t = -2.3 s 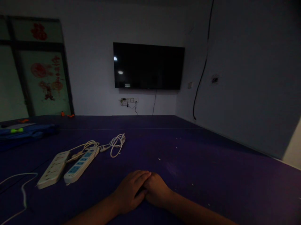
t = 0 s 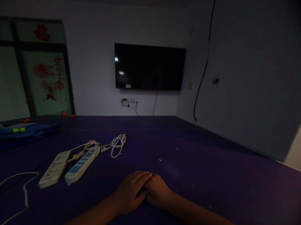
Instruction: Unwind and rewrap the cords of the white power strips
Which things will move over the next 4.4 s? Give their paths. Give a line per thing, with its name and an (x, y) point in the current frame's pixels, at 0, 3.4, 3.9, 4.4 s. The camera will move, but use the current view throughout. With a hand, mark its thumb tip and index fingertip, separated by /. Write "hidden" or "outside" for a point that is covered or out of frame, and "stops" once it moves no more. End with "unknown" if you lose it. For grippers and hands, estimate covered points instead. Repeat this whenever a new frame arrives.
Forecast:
right hand: (144, 194)/(137, 187) (139, 188)/(140, 193) unknown

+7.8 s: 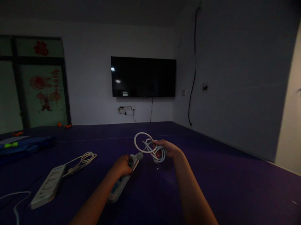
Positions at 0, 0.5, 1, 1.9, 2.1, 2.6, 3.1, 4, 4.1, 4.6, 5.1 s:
left hand: (130, 176)/(132, 163) (131, 179)/(134, 165) (127, 156)/(131, 146) (144, 157)/(144, 147) (140, 147)/(140, 145) (132, 143)/(130, 145) (127, 143)/(126, 142) (132, 143)/(130, 143) (132, 143)/(130, 143) (132, 138)/(130, 141) unknown
right hand: (153, 143)/(153, 147) (148, 146)/(149, 151) (145, 145)/(146, 152) (138, 134)/(140, 144) (138, 132)/(138, 139) (133, 146)/(134, 140) (133, 147)/(135, 148) (135, 146)/(134, 141) (135, 148)/(134, 141) (143, 154)/(135, 143) (141, 144)/(138, 143)

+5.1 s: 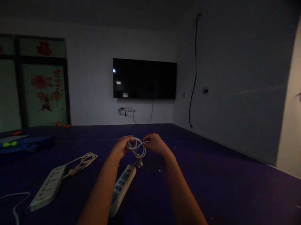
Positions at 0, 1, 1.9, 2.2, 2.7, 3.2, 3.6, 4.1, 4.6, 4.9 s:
right hand: (143, 145)/(140, 144) (141, 150)/(139, 149) (146, 151)/(145, 143) (142, 155)/(141, 148) (146, 148)/(144, 141) (146, 148)/(145, 142) (146, 150)/(143, 145) (142, 149)/(141, 146) (136, 171)/(135, 167) (137, 174)/(136, 170)

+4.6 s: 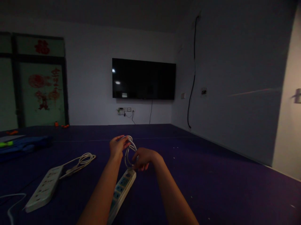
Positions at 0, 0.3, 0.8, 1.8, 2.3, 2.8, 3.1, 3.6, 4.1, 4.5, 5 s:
left hand: (128, 136)/(124, 136) (125, 136)/(120, 137) (122, 136)/(122, 137) (138, 142)/(138, 136) unknown
right hand: (134, 171)/(133, 168) (135, 175)/(134, 171) (146, 167)/(144, 162) (177, 120)/(174, 126) (169, 124)/(169, 130) (152, 150)/(148, 148) (150, 141)/(147, 142) (137, 134)/(140, 139) (150, 135)/(148, 142) (142, 134)/(141, 140) (137, 135)/(137, 141)

